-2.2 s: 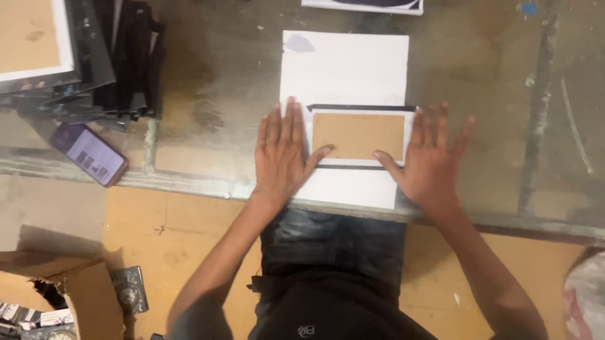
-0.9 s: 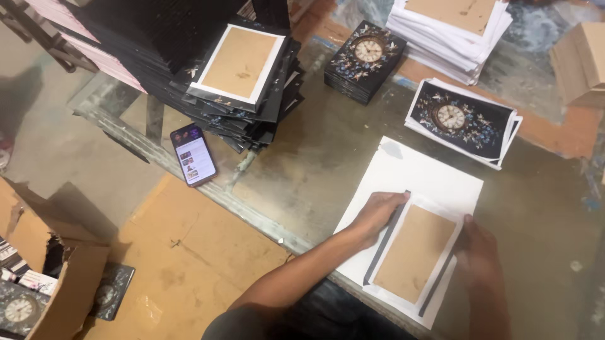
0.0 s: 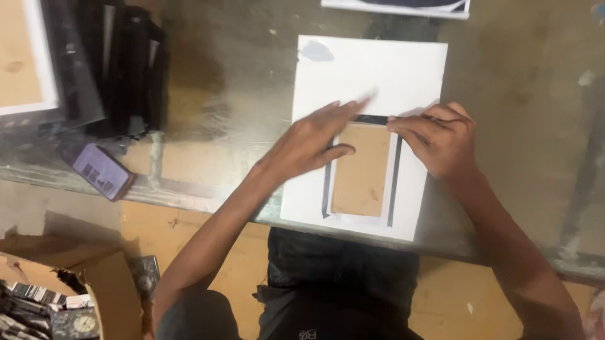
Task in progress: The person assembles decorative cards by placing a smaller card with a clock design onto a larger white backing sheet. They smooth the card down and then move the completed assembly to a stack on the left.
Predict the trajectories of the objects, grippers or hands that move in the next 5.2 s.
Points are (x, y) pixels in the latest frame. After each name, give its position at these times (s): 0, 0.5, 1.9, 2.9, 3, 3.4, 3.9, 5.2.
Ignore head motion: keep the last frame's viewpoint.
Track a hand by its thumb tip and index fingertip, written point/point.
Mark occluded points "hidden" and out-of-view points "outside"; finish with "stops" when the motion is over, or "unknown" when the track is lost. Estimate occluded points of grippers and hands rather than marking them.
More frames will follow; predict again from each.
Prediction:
cardboard panel wrapped in black clock-print paper: (361, 172) (367, 176) (363, 175) (369, 152) (375, 147) outside (380, 68) (468, 103)
left hand: (353, 154)/(365, 108) (351, 99)/(364, 81) (347, 100)/(353, 89) (354, 162)/(351, 119) (357, 179)/(357, 134) outside (339, 81)/(335, 55) (385, 153)/(392, 144)
right hand: (395, 132)/(395, 124) (381, 172)/(383, 128) (388, 143)/(398, 106) (419, 112)/(417, 96) (428, 106)/(425, 88) (441, 99)/(433, 82) (448, 121)/(425, 89) (466, 123)/(468, 88)

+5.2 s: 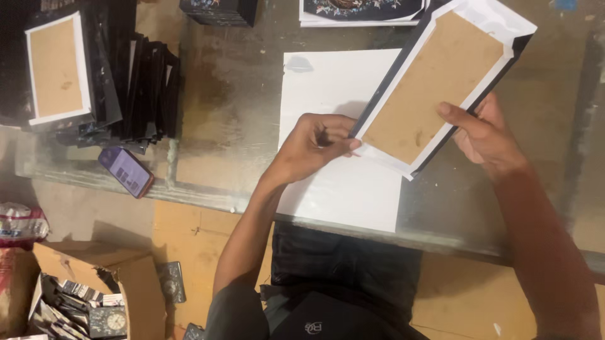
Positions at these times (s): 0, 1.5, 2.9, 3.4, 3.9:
cardboard panel wrapped in black clock-print paper: (435, 88) (425, 95) outside outside outside
left hand: (356, 143)/(365, 135) (362, 150)/(372, 144) outside outside outside
right hand: (441, 108)/(443, 74) (434, 115)/(435, 74) (395, 101)/(405, 49) (393, 98)/(400, 45) (396, 92)/(404, 45)

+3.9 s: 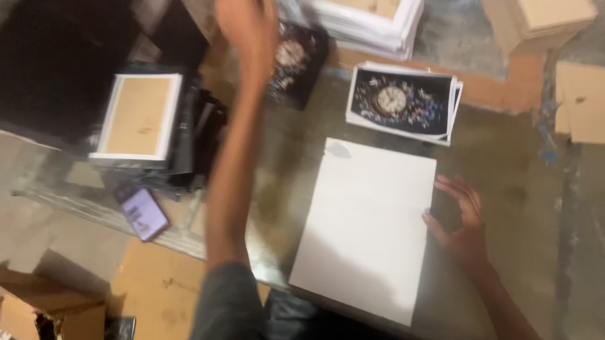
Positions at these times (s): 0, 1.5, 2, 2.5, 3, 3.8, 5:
cardboard panel wrapped in black clock-print paper: (284, 9) (382, 289) (382, 298) (382, 303) (373, 305) (371, 272) (448, 3)
left hand: outside (373, 276)/(379, 227) (365, 279)/(378, 264) (394, 231)/(422, 212) (440, 240)/(455, 220) (396, 251)/(378, 249) (461, 21)/(468, 17)
right hand: (424, 221)/(438, 190) (401, 270)/(400, 246) (390, 292)/(390, 249) (394, 297)/(393, 273) (382, 280)/(429, 246) (387, 294)/(408, 275) (399, 286)/(401, 275)

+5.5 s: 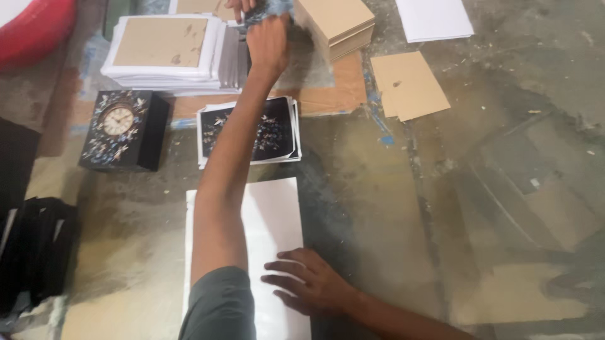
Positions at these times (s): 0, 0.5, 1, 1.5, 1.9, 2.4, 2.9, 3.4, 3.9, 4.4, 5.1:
cardboard panel wrapped in black clock-print paper: (267, 11) (269, 232) (257, 309) (252, 305) (250, 312) (251, 311) (245, 308) (243, 324) (245, 322) (248, 326) (240, 323)
left hand: (284, 39)/(284, 20) (223, 282)/(215, 247) (219, 285)/(233, 268) (206, 270)/(225, 267) (209, 273)/(217, 283) (226, 277)/(224, 276) (217, 275)/(219, 270) (236, 321)/(236, 280) (224, 308)/(235, 278) (244, 319)/(244, 293) (273, 248)/(277, 220)
right hand: (279, 291)/(267, 278) (327, 257)/(327, 210) (281, 274)/(275, 261) (284, 248)/(280, 260) (281, 256)/(278, 261) (278, 256)/(280, 266) (266, 285)/(263, 260) (262, 315)/(257, 263) (252, 321)/(254, 254) (254, 327)/(246, 282) (248, 321)/(271, 256)

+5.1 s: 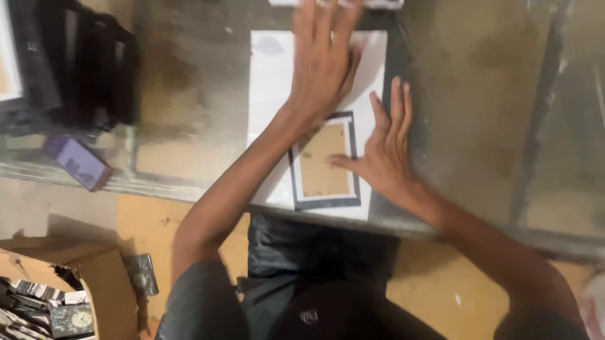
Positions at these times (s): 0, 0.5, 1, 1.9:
left hand: (363, 99)/(377, 65) (350, 101)/(330, 99) unknown
right hand: (328, 164)/(373, 97) (333, 212)/(348, 132) (337, 175)/(362, 133) (434, 194)/(370, 166)

